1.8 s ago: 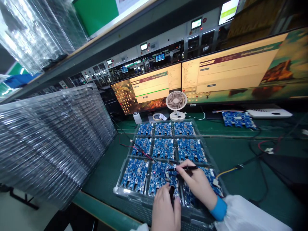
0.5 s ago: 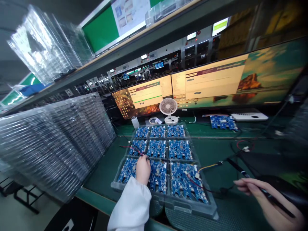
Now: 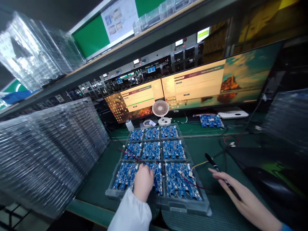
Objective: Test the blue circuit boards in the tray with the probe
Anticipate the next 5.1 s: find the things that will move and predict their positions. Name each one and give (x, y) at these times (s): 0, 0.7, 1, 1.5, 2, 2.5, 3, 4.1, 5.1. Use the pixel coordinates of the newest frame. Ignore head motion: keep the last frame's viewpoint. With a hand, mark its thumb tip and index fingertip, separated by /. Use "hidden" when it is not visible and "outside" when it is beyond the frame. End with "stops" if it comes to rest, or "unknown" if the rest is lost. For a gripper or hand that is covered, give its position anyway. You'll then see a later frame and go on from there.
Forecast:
black marker pen: (222, 176) (195, 158) (191, 154) (191, 161) (180, 162) (195, 159) (178, 179) (178, 176) (178, 179)
clear tray of blue circuit boards: (151, 162) (151, 161) (151, 161) (149, 163) (138, 164) stops
red and black test lead: (134, 156) (135, 153) (135, 152) (133, 149) (136, 145) (143, 143) (143, 143) (139, 139) (138, 136)
left hand: (150, 170)/(150, 173) (149, 165)/(151, 170) (150, 165)/(152, 170) (146, 159)/(147, 162) (152, 153)/(153, 153) (161, 148)/(161, 148) (161, 151)/(163, 149) (153, 142)/(154, 141) (150, 145)/(153, 145)
right hand: (220, 184)/(210, 175) (192, 162)/(191, 162) (187, 163)/(189, 159) (188, 170)/(188, 164) (177, 170)/(178, 167) (188, 166)/(189, 161) (181, 195)/(173, 184) (178, 191)/(173, 180) (178, 192)/(174, 183)

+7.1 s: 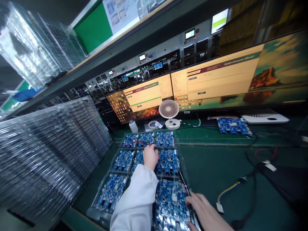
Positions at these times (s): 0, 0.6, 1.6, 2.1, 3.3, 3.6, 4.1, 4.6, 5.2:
black marker pen: (189, 198) (193, 196) (211, 208) outside outside outside outside outside outside
clear tray of blue circuit boards: (141, 173) (141, 173) (142, 177) (143, 176) (145, 178) (145, 178) (145, 178) (145, 178) (149, 178)
red and black test lead: (141, 142) (136, 148) (151, 147) stops
yellow probe cable with white connector: (227, 189) (227, 189) (227, 189) (227, 189) (227, 189) (224, 193) (213, 192) (205, 183) (212, 188)
red and black power cable with white plug: hidden hidden (200, 208) (201, 227) (204, 222) (206, 228) outside (225, 230) outside
left hand: (155, 150)/(157, 147) (154, 153)/(151, 147) outside/(200, 227) outside/(203, 224) outside/(208, 225) (203, 229)/(200, 207) (202, 207)/(195, 202) (188, 193)/(198, 198) (195, 199)/(206, 203)
right hand: (193, 219)/(183, 202) (191, 212)/(186, 198) (221, 225)/(200, 210) outside outside outside outside outside outside

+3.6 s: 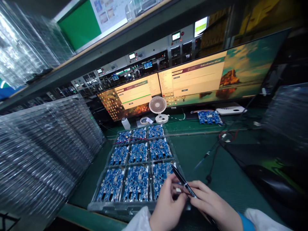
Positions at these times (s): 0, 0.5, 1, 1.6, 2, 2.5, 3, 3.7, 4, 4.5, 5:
black marker pen: (192, 192) (192, 195) (184, 199) (181, 202) (183, 200) (182, 198) (188, 193) (190, 189) (200, 183) (198, 175) (199, 173)
clear tray of blue circuit boards: (138, 164) (138, 164) (138, 164) (142, 165) (143, 165) (142, 161) (143, 162) stops
yellow probe cable with white connector: (198, 165) (191, 165) (185, 161) (191, 164) (195, 165) (192, 164) (183, 158) (187, 160) (184, 164) (186, 164) (187, 163)
red and black power cable with white plug: (186, 193) (187, 196) (199, 192) (202, 195) (206, 195) (200, 193) (197, 190) (193, 190) (194, 183) (193, 179) (194, 176)
left hand: (184, 195)/(182, 180) (183, 179)/(179, 178) (174, 172)/(181, 175) (179, 176)/(187, 177) (184, 175)/(192, 178) (180, 174)/(187, 175) (170, 167)/(175, 165) (175, 174)/(178, 174) (176, 176)/(178, 174) (177, 177)/(181, 176) (179, 176)/(183, 176)
right hand: (198, 204)/(186, 202) (198, 204)/(184, 199) (192, 210)/(187, 214) (188, 219)/(190, 223) (190, 218)/(188, 218) (182, 210)/(183, 211) (187, 206)/(188, 206) (200, 199)/(191, 202) (200, 187)/(193, 190) (193, 182)/(193, 183) (197, 182)/(194, 180)

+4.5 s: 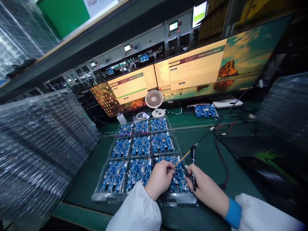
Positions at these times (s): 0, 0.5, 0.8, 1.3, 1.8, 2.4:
black marker pen: (194, 168) (195, 166) (196, 166) (198, 173) (198, 188) (180, 191)
red and black power cable with white plug: (189, 173) (190, 169) (190, 170) (190, 173) (192, 168) (190, 147)
left hand: (173, 171)/(177, 170) (175, 170)/(179, 170) (176, 171)/(179, 170) (174, 172)/(178, 171) (178, 169)/(185, 170) (179, 153)/(182, 152)
right hand: (189, 176)/(189, 176) (193, 175)/(190, 173) (192, 174)/(189, 172) (200, 177)/(190, 176) (202, 191)/(189, 191) (189, 207)/(180, 201)

